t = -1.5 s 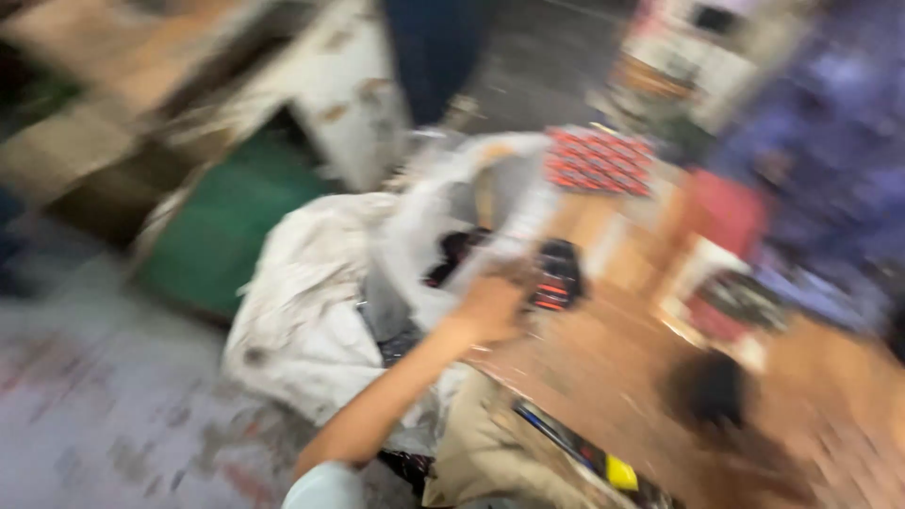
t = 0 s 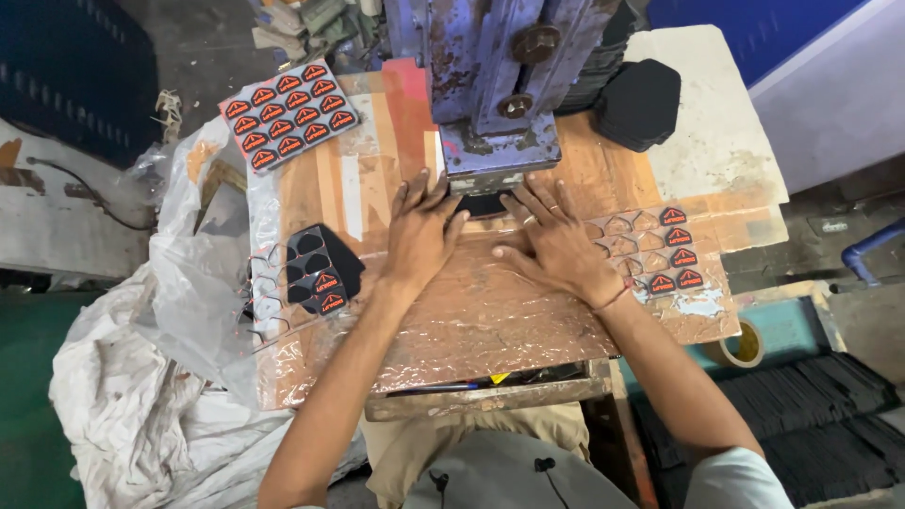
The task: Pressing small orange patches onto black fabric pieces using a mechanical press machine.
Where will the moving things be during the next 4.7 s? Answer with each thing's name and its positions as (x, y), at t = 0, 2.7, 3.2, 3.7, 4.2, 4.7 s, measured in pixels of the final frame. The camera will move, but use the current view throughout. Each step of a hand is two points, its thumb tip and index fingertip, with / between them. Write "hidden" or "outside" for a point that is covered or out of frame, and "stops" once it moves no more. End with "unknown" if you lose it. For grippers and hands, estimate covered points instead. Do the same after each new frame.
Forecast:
clear sheet with several orange patches: (643, 254) (539, 172) (475, 199) (460, 151) (475, 155) (472, 151)
black fabric piece: (482, 205) (451, 190) (474, 188) (502, 185) stops
left hand: (465, 217)/(458, 196) (477, 230)/(470, 190) (481, 238)/(478, 198) (489, 237)/(469, 190) stops
right hand: (498, 252)/(509, 197) (559, 148)/(529, 143) (535, 200)/(533, 186) (535, 182)/(536, 178) (518, 194)/(539, 192) (530, 187)/(532, 178)

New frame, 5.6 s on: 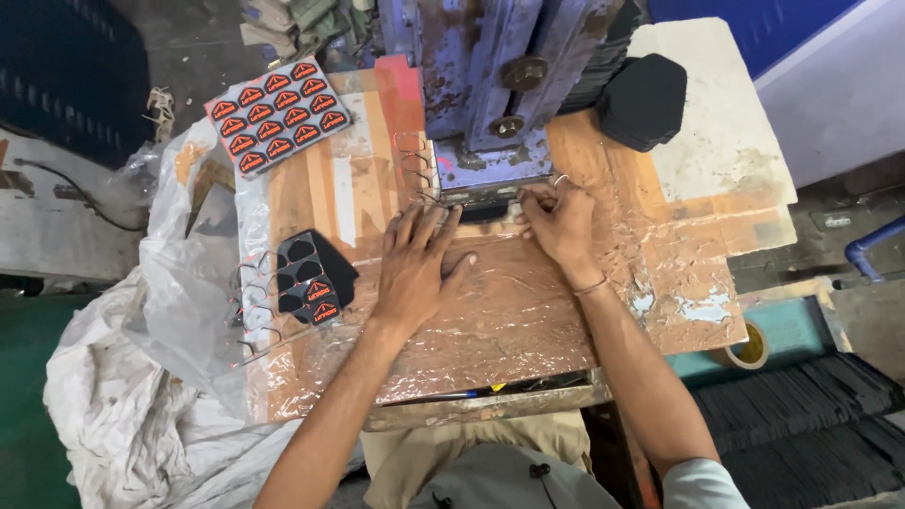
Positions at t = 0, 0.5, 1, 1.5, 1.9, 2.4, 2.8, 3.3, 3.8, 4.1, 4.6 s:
clear sheet with a few orange patches: (288, 290) (302, 289) (424, 324) (524, 383) (618, 290) (599, 271) (632, 276) stops
clear sheet with several orange patches: (424, 173) (424, 173) (424, 173) (424, 173) (424, 173) (424, 173) (417, 175) (307, 275) (287, 272) stops
black fabric piece: (315, 274) (316, 273) (439, 287) (451, 289) (300, 263) hidden hidden hidden hidden hidden hidden
black fabric piece: (484, 211) (484, 211) (484, 211) (484, 211) (484, 211) (484, 211) (464, 211) (309, 290) (295, 290) stops
black fabric piece: (643, 99) (643, 99) (643, 99) (643, 99) (643, 99) (643, 99) (643, 99) (643, 99) (471, 207) stops
left hand: (473, 259)/(455, 207) (330, 259)/(310, 220) (436, 277)/(430, 266) (455, 268)/(448, 275) (341, 299)/(341, 273) (454, 223)/(399, 170) (461, 206)/(422, 137) (315, 325)/(247, 259) (464, 242)/(443, 192) (468, 246)/(452, 198) (467, 233)/(452, 191)
right hand: (525, 194)/(523, 192) (557, 270)/(553, 253) (457, 291)/(453, 266) (535, 392)/(527, 388) (644, 254)/(636, 252) (672, 250)/(673, 249) (650, 186)/(683, 148) (626, 202)/(631, 188) (490, 260)/(494, 197) (495, 249)/(503, 192) (497, 237)/(500, 197)

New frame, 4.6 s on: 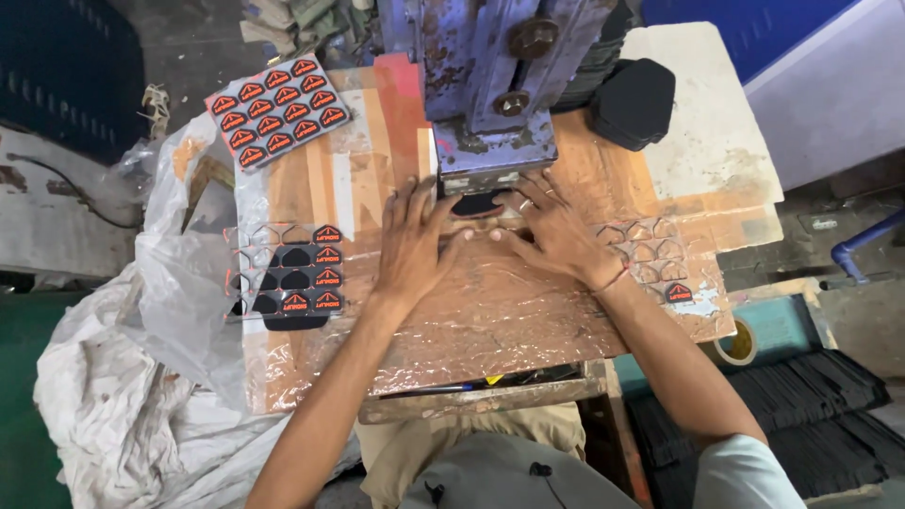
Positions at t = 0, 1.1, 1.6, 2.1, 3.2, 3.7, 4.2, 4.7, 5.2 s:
clear sheet with a few orange patches: (645, 262) (664, 281) (418, 215) (420, 184) (409, 183) stops
clear sheet with several orange patches: (287, 270) (287, 270) (287, 270) (287, 270) (287, 270) (287, 270) (255, 328) (434, 282) (546, 399)
black fabric piece: (296, 288) (296, 288) (296, 288) (296, 288) (296, 288) (296, 288) (251, 338) (447, 281) (440, 298)
left hand: (468, 233)/(453, 192) (470, 253)/(461, 215) (468, 262)/(456, 229) (480, 261)/(462, 210) (482, 264)/(455, 203) (481, 266)/(457, 209) (255, 334)/(216, 312) (387, 267)/(375, 242) (461, 264)/(441, 282)
right hand: (498, 236)/(501, 197) (691, 303)/(689, 289) (460, 216)/(453, 202) (490, 198)/(496, 199) (494, 246)/(499, 203) (497, 246)/(502, 203) (541, 326)/(542, 289) (477, 272)/(471, 263) (577, 399)/(547, 377)

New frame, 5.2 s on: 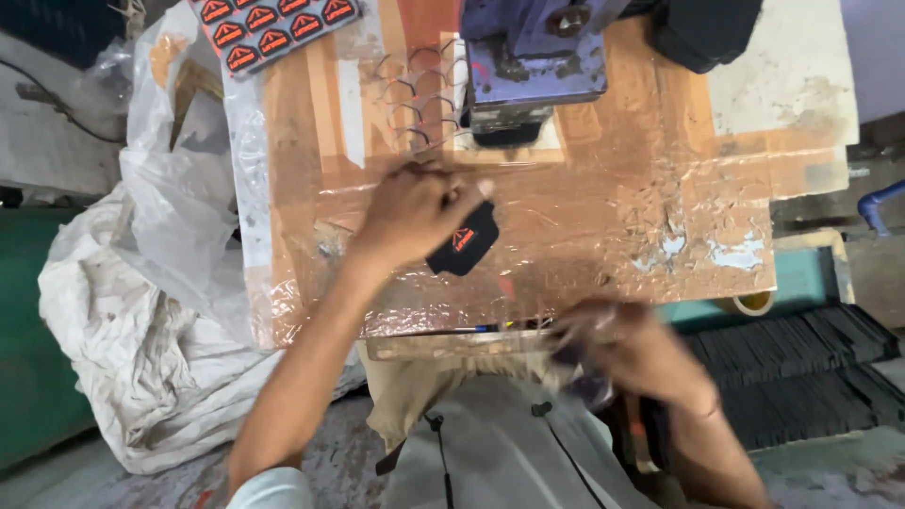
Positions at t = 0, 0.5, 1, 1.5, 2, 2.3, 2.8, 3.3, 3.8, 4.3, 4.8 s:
clear sheet with a few orange patches: (423, 96) (423, 96) (471, 161) (308, 179) (306, 189) (306, 189) (306, 189) (306, 189) (306, 189) (306, 189) (411, 264)
clear sheet with several orange patches: (566, 353) (626, 211) (703, 209) (703, 209) (703, 209) (703, 209) (670, 266) (466, 157) (470, 158) stops
black fabric piece: (461, 238) (225, 194) hidden hidden hidden hidden hidden hidden hidden hidden hidden
black fabric piece: (506, 133) (506, 133) (528, 163) (365, 172) (354, 174) (354, 174) (354, 174) (354, 174) (354, 174) (354, 174) (427, 218)
black fabric piece: (707, 24) (707, 24) outside (536, 204) (515, 136) (519, 133) (515, 132) stops
left hand: (487, 200)/(460, 216) (401, 180)/(378, 124) (461, 196)/(480, 169) (380, 226)/(341, 159) (494, 196)/(486, 138) (497, 192)/(487, 143) (490, 195)/(483, 143) (482, 191)/(483, 136) (478, 189)/(484, 141) (409, 168)/(406, 138) (419, 215)/(407, 204)
right hand: (595, 353)/(567, 328) (690, 220)/(699, 196) (714, 64)/(753, 19) (525, 296)/(542, 232) (530, 185)/(538, 129) (540, 183)/(548, 148) (714, 267)/(708, 256) (521, 157)/(530, 121) (526, 160)/(533, 131) (547, 209)/(543, 192) (444, 241)/(443, 211)

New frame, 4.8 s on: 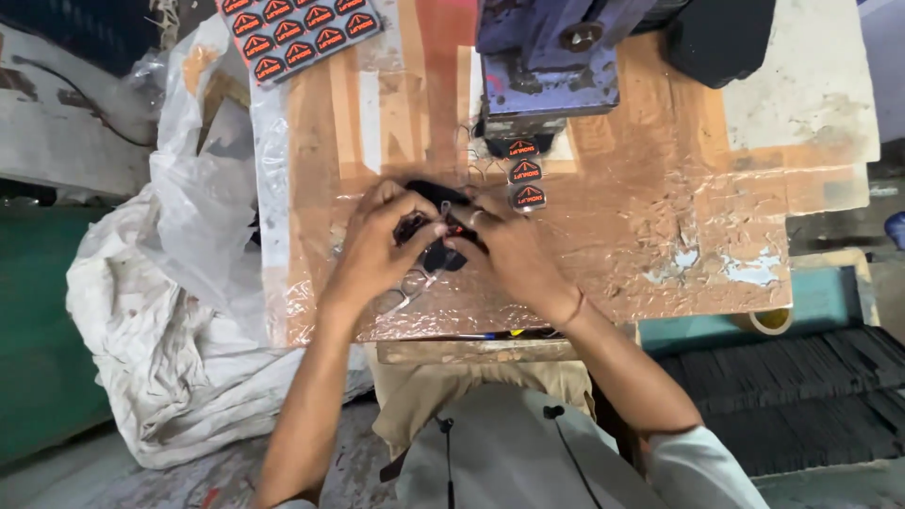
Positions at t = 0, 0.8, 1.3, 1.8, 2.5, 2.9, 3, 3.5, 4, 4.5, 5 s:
clear sheet with several orange patches: (488, 173) (488, 173) (488, 173) (488, 173) (494, 186) (339, 227) (344, 224) (324, 230) stops
full sheet of orange patches: (297, 25) (297, 25) (278, 9) (553, 244) (722, 211) (722, 211) (722, 211) (722, 211) (722, 211) (579, 187) (584, 153)
black fabric piece: (438, 223) (386, 219) (181, 148) hidden hidden hidden hidden hidden hidden hidden hidden
black fabric piece: (515, 144) (515, 144) (515, 144) (515, 144) (508, 126) (348, 155) (359, 141) (339, 156) stops
black fabric piece: (718, 35) (718, 35) (718, 35) (718, 35) (748, 27) (563, 215) (558, 179) (528, 136) (527, 136) (535, 125) (514, 136)
left hand: (431, 220)/(419, 208) (439, 252)/(436, 219) (313, 76)/(272, 18) (498, 285)/(523, 257) (511, 147)/(497, 86) (366, 195)/(308, 118) (397, 171)/(339, 92) (512, 193)/(498, 135) (509, 189)/(501, 141) (503, 188)/(503, 142) (514, 195)/(507, 141)
right hand: (455, 246)/(455, 217) (361, 429)/(355, 406) (531, 277)/(527, 261) (594, 248)/(580, 226) (733, 80)/(757, 47) (563, 300)/(576, 251) (542, 287)/(564, 217) (543, 195)/(553, 129) (695, 211)/(765, 184) (636, 192)/(654, 152) (621, 157)/(634, 123)

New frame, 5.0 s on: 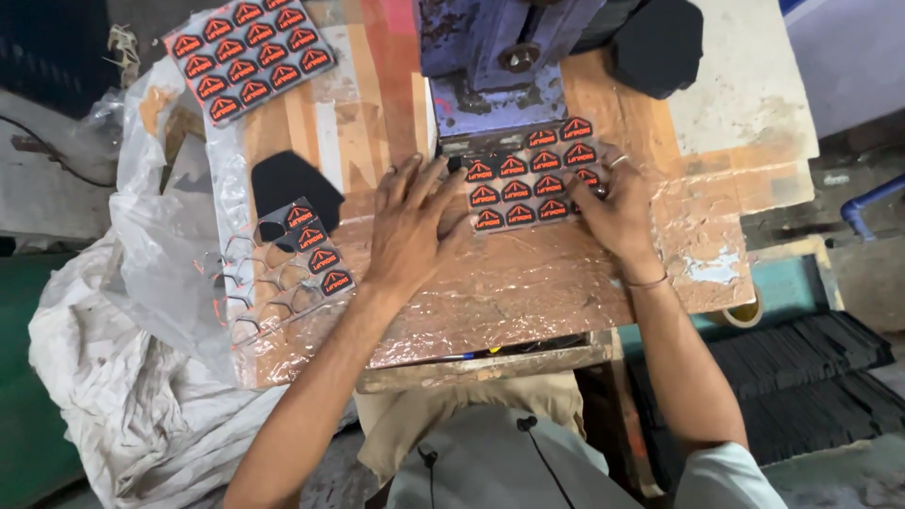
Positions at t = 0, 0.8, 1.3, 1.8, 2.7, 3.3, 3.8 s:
clear sheet with several orange patches: (286, 271) (297, 271) (424, 316) (428, 338) (599, 251) (659, 244) (659, 244)
full sheet of orange patches: (533, 177) (527, 177) (527, 177) (527, 177) (527, 177) (445, 254) (316, 272)
black fabric piece: (296, 198) (299, 197) (426, 245) (438, 241) hidden hidden hidden
black fabric piece: (464, 167) (463, 164) (463, 164) (463, 164) (463, 164) (400, 190) (244, 226)
black fabric piece: (658, 45) (658, 45) (658, 45) (658, 45) (658, 45) (658, 33) (510, 234)
left hand: (472, 221)/(459, 171) (334, 219)/(257, 168) (429, 270)/(427, 250) (444, 239)/(444, 220) (400, 179)/(356, 123) (406, 229)/(396, 189) (272, 236)/(208, 199)
right hand: (568, 177)/(576, 146) (590, 226)/(602, 182) (453, 295)/(449, 259) (476, 371)/(472, 363) (666, 207)/(677, 195) (649, 93)/(669, 55) (505, 322)/(515, 263)

